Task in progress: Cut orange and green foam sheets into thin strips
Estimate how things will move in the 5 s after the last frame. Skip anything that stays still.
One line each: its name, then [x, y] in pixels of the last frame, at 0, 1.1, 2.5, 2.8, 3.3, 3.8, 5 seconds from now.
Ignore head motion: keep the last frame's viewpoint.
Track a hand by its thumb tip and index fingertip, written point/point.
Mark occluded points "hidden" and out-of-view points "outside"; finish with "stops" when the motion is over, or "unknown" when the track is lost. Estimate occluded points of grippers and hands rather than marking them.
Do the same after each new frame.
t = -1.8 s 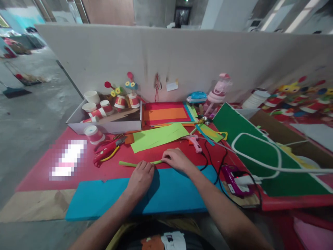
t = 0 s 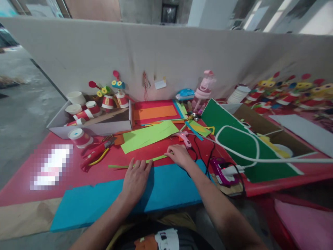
left hand: [143, 170]/[151, 160] [143, 171]/[151, 161] [119, 166]/[120, 167] [120, 168]/[122, 168] [120, 167]/[122, 168] [119, 165]/[118, 168] [137, 180]/[131, 163]
right hand: [163, 152]/[168, 155] [153, 178]/[151, 160] [135, 168]/[131, 162] [133, 167]/[133, 167] [132, 166]/[132, 166] [134, 163]/[137, 164] [137, 164]/[141, 163]

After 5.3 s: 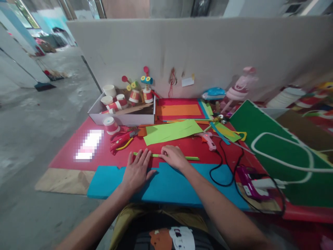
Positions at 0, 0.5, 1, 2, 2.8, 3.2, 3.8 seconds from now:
left hand: [156, 170]/[153, 153] [156, 172]/[155, 154] [146, 163]/[147, 150] [143, 164]/[146, 152] [171, 165]/[167, 149] [157, 164]/[152, 150] [159, 160]/[162, 149]
right hand: [158, 154]/[163, 156] [158, 154]/[163, 156] [158, 155]/[162, 156] [177, 170]/[179, 153] [163, 163]/[160, 151] [179, 159]/[179, 148] [165, 160]/[161, 150]

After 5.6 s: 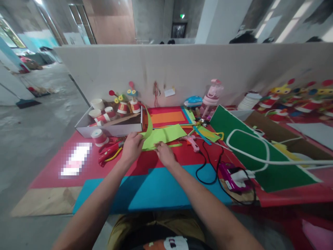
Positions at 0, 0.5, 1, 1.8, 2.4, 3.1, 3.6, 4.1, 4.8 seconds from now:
wider green foam strip: [149, 127] [155, 162] [158, 163] [157, 162] stops
left hand: [143, 139]/[142, 142] [142, 168]/[143, 165] [146, 169]/[149, 165] [143, 161]/[141, 164] [144, 160]/[142, 163] [143, 160]/[142, 162] [143, 159]/[143, 162] [143, 159]/[142, 162] [150, 169]/[158, 164]
right hand: [156, 150]/[153, 147] [158, 165]/[153, 160] [157, 168]/[154, 164] [160, 161]/[163, 163] [160, 160]/[163, 162] [161, 160]/[163, 161] [160, 159]/[164, 161] [157, 164]/[155, 165] [168, 159]/[163, 153]

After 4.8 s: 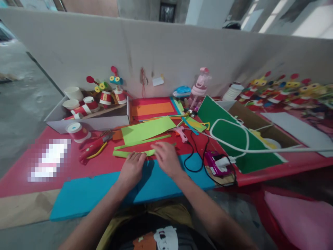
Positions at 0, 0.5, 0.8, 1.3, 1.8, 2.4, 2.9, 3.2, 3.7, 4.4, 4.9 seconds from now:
left hand: [139, 162]/[147, 156] [140, 164]/[148, 156] [141, 165]/[150, 156] [142, 165]/[150, 154] [143, 165]/[152, 155] [146, 165]/[152, 156] [142, 166]/[150, 156] [138, 168]/[147, 157] [124, 158]/[126, 153] [119, 156]/[116, 160] [125, 158]/[125, 151]
right hand: [157, 151]/[152, 145] [168, 147]/[172, 152] [168, 149]/[173, 153] [170, 148]/[173, 151] [171, 149]/[173, 151] [160, 157]/[155, 148] [158, 168]/[157, 152] [156, 158]/[158, 146] [132, 152]/[127, 148] [133, 156]/[128, 155] [131, 156]/[127, 158]

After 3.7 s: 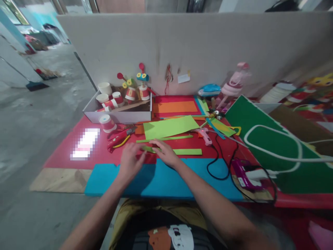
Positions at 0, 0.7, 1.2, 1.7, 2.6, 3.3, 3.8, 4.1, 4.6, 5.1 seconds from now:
wider green foam strip: [169, 151] [168, 151] [169, 151] [167, 152] [166, 152] [166, 151] [163, 149] [163, 154] stops
left hand: [146, 152]/[148, 148] [140, 149]/[137, 153] [146, 152]/[146, 145] [144, 166]/[140, 150] [139, 159]/[140, 149] [149, 157]/[155, 152] [146, 156]/[146, 157] [150, 158]/[149, 157] [152, 152]/[152, 155] [151, 151]/[150, 154]
right hand: [153, 148]/[149, 143] [153, 151]/[149, 150] [152, 151]/[148, 152] [171, 149]/[167, 145] [173, 149]/[169, 146] [183, 159]/[184, 145] [163, 156]/[162, 153] [162, 156]/[161, 155] [165, 153]/[165, 156] [165, 153]/[168, 155]

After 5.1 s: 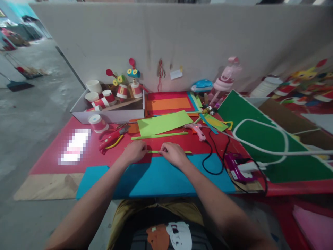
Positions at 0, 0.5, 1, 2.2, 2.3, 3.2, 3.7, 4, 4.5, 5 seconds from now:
wider green foam strip: [158, 152] [158, 152] [158, 152] [157, 152] [157, 152] [155, 150] [152, 147] stops
left hand: [146, 150]/[144, 153] [145, 150]/[144, 153] [144, 149]/[145, 152] [156, 159]/[161, 153] [156, 159]/[161, 153] [154, 156]/[160, 150] [154, 154]/[159, 150] [154, 154]/[161, 148] [154, 154]/[160, 149] [152, 156]/[159, 150]
right hand: [159, 151]/[162, 152] [159, 151]/[162, 152] [159, 150]/[162, 151] [177, 151]/[180, 154] [177, 151]/[180, 154] [178, 147]/[181, 149] [177, 142]/[182, 145] [183, 138]/[187, 141] [161, 163]/[160, 148] [166, 159]/[166, 144]

